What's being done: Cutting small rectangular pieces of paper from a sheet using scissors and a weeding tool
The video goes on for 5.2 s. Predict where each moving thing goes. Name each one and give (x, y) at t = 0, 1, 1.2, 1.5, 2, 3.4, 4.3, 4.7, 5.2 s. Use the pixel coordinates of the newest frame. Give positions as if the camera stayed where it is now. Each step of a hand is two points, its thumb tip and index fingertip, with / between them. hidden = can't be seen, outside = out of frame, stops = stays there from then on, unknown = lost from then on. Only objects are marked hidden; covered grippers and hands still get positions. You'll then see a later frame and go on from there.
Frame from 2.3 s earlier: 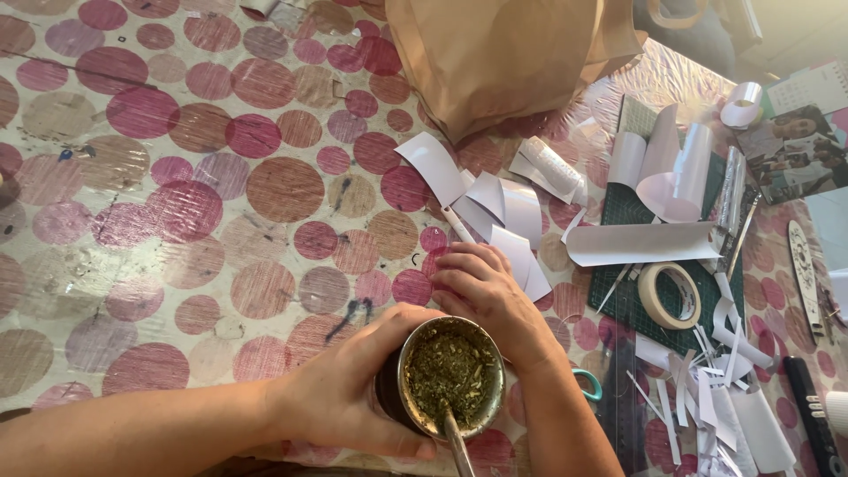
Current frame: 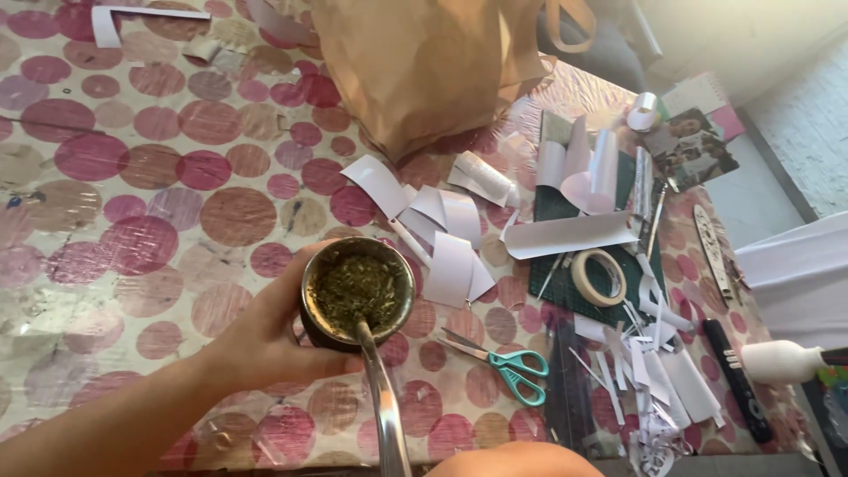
mate cup with metal straw: (355, 294) (364, 300) (370, 299) (374, 309) (378, 324) (385, 346) (382, 348) stops
left hand: (358, 365)/(358, 249) (368, 364)/(365, 258) (371, 361)/(372, 258) (373, 373)/(378, 267) (372, 390)/(385, 280) (372, 410)/(386, 303) (368, 411)/(385, 306) (368, 410)/(381, 298) (368, 414)/(382, 299)

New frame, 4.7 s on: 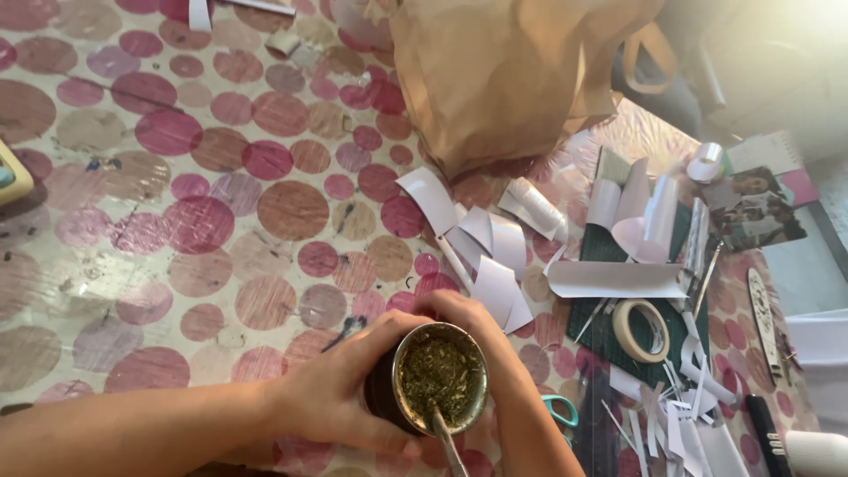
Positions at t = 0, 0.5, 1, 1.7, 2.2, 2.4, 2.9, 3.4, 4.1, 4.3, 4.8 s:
right hand: (418, 322)/(409, 317) (508, 265)/(445, 251) (576, 288)/(506, 240) (438, 324)/(434, 335) (430, 327)/(452, 335) (428, 329)/(450, 336) (427, 332)/(446, 338) (429, 332)/(447, 339) (426, 337)/(438, 339) stops

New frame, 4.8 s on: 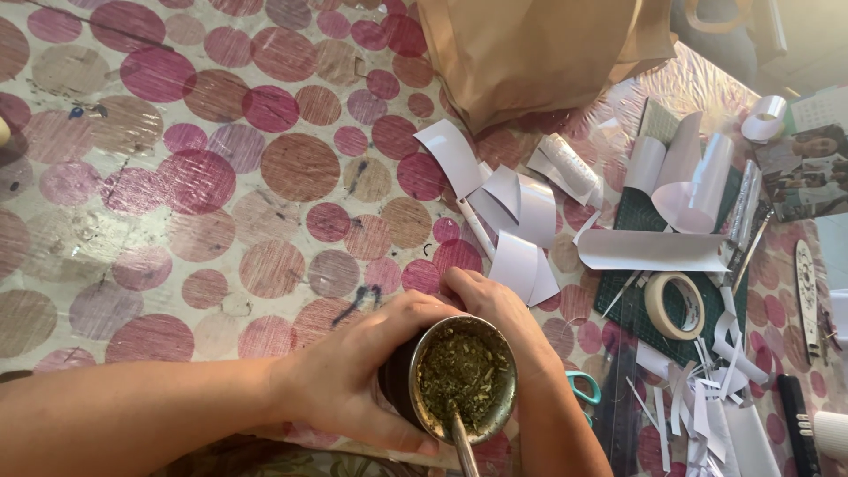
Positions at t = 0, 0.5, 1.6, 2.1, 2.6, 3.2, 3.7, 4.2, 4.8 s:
left hand: (427, 455)/(463, 326) (429, 456)/(464, 328) (429, 450)/(463, 322) (436, 440)/(463, 311) (435, 442)/(463, 313) (431, 445)/(463, 319) (431, 453)/(463, 323) stops

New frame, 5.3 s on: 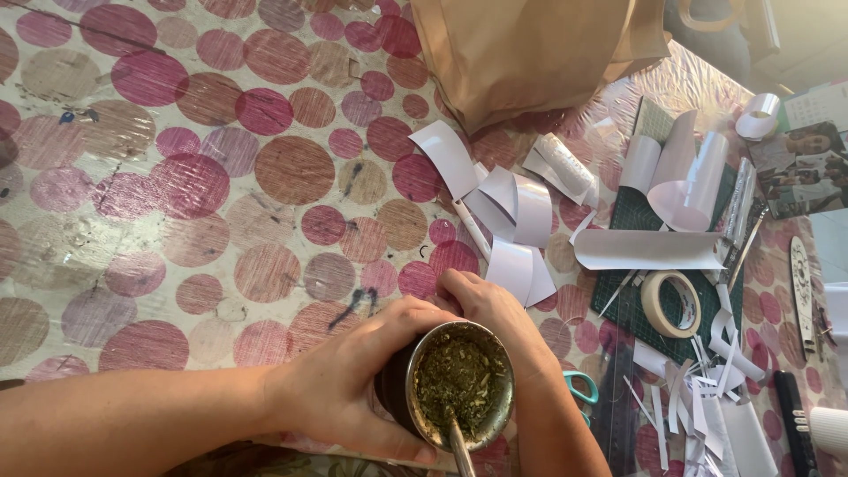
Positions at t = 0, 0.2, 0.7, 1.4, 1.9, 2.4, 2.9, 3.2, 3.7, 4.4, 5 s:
mate cup with metal straw: (450, 386) (451, 386) (452, 387) (399, 229) (161, 42) (183, 87) (211, 145) hidden hidden hidden hidden
small white paper rectangle: (510, 270) (510, 270) (510, 270) (510, 270) (503, 285) (420, 407) (417, 390) (409, 383) (409, 376) (405, 363) (406, 356)
white hooked weeding tool: (476, 232) (476, 232) (476, 232) (476, 232) (476, 232) (476, 232) (476, 247) (627, 415) (555, 470) outside outside
left hand: (429, 462)/(462, 330) (429, 460)/(463, 332) (429, 463)/(462, 332) (399, 303)/(386, 179) (231, 74)/(110, 7) unknown
right hand: (438, 299)/(454, 306) (436, 296)/(454, 307) (439, 296)/(458, 309) (444, 319)/(459, 317) (507, 273)/(537, 272) (431, 370)/(424, 357) (507, 292)/(508, 265) (553, 368)/(568, 368) (491, 411)/(500, 413) stops

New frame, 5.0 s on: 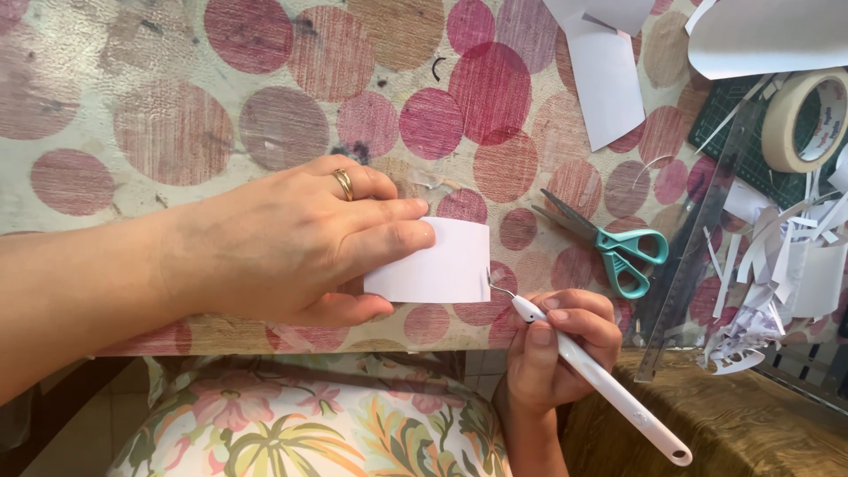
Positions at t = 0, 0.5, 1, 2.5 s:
white hooked weeding tool: (602, 380) (601, 379) (601, 381) (583, 385)
left hand: (386, 307)/(424, 235) (386, 308)/(417, 246) (387, 310)/(412, 250) (390, 311)/(403, 255)

